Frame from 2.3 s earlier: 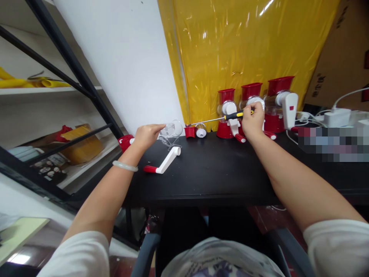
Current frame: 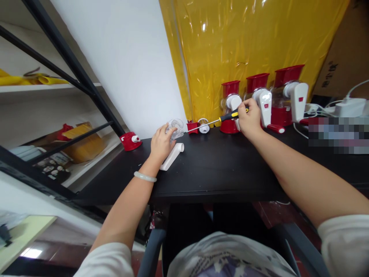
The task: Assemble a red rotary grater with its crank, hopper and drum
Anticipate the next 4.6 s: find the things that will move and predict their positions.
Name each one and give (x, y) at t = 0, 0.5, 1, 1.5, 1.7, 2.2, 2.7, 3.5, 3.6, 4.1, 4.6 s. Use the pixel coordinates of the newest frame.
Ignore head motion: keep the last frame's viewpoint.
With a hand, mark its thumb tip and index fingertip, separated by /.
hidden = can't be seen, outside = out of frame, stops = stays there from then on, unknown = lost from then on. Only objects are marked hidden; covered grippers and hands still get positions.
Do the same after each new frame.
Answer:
black and yellow screwdriver: (220, 120) (219, 121) (218, 121) (217, 124) (214, 124) (211, 124) stops
right hand: (240, 104)/(240, 108) (238, 105)/(239, 109) (237, 106)/(239, 109) (235, 108)/(237, 111) (232, 111)/(233, 110) (224, 112)/(228, 112) (226, 112)/(229, 110) (226, 111)/(227, 110) (225, 112)/(227, 111) stops

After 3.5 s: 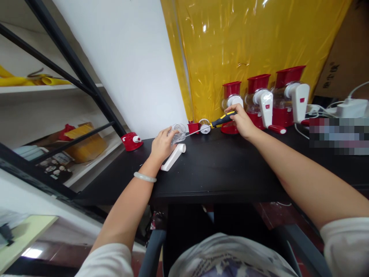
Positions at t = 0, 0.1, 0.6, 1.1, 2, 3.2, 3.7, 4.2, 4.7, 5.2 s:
black and yellow screwdriver: (212, 125) (212, 125) (212, 126) (212, 127) (212, 127) (214, 123) (222, 120) stops
left hand: (175, 144)/(178, 133) (175, 144)/(178, 133) (175, 144)/(178, 133) (176, 145)/(180, 134) (176, 145)/(181, 135) (180, 144)/(181, 133) (183, 142)/(187, 131) (184, 142)/(190, 130) (182, 142)/(187, 131) (182, 142)/(187, 132)
right hand: (227, 112)/(227, 111) (226, 113)/(228, 111) (225, 112)/(227, 112) (224, 114)/(226, 114) (225, 113)/(226, 116) (229, 110)/(231, 107) (238, 105)/(242, 102) (241, 104)/(243, 104) (243, 99)/(243, 105) (240, 100)/(242, 106)

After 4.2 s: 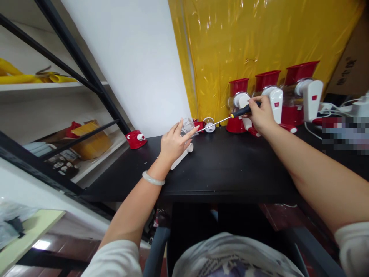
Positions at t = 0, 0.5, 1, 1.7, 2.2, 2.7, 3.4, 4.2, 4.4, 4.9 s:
black and yellow screwdriver: (231, 117) (230, 117) (229, 117) (231, 117) (237, 113) (239, 108) (234, 112) (228, 116) stops
clear plastic grater housing: (187, 129) (187, 130) (187, 130) (188, 130) (187, 130) (188, 132) (173, 128) stops
left hand: (190, 140)/(196, 127) (188, 140)/(193, 129) (187, 140)/(192, 130) (188, 141)/(193, 131) (188, 140)/(192, 129) (189, 141)/(190, 129) (175, 134)/(161, 121) (191, 136)/(188, 135) stops
right hand: (249, 102)/(252, 101) (251, 96)/(251, 102) (249, 97)/(250, 104) (253, 96)/(252, 102) (264, 94)/(260, 98) (270, 91)/(267, 96) (263, 93)/(260, 99) (254, 95)/(251, 104) stops

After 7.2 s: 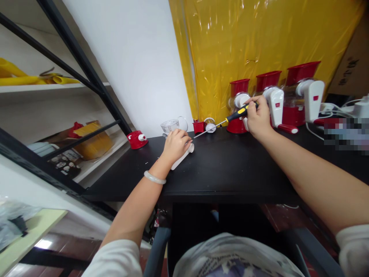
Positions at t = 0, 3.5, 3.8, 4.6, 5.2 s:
clear plastic grater housing: (174, 127) (189, 133) stops

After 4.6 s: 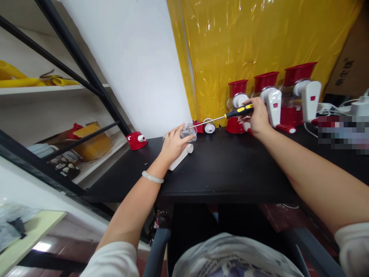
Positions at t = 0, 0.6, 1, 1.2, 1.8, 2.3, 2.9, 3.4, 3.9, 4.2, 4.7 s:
right hand: (251, 98)/(246, 104) (243, 103)/(243, 104) (249, 99)/(243, 103) (247, 99)/(242, 107) (243, 100)/(240, 104) (240, 103)/(240, 106) (245, 99)/(240, 104) (240, 103)/(241, 103) (241, 101)/(240, 105) (245, 100)/(243, 102) (243, 99)/(241, 104)

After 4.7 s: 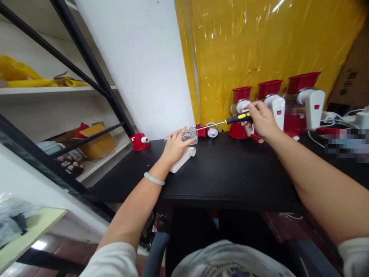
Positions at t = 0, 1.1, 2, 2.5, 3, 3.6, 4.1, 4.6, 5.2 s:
black and yellow screwdriver: (225, 122) (223, 122) (226, 124) (225, 124) (226, 125) (227, 127) (220, 131) (220, 132) (219, 147)
left hand: (189, 146)/(194, 140) (187, 146)/(193, 140) (186, 144)/(194, 140) (186, 144)/(193, 135) (186, 144)/(186, 129) (186, 140)/(183, 129) (185, 139)/(172, 125) (171, 131)/(161, 124) (149, 137)/(138, 129)
right hand: (247, 105)/(245, 110) (242, 108)/(247, 117) (246, 110)/(247, 122) (246, 109)/(246, 121) unknown

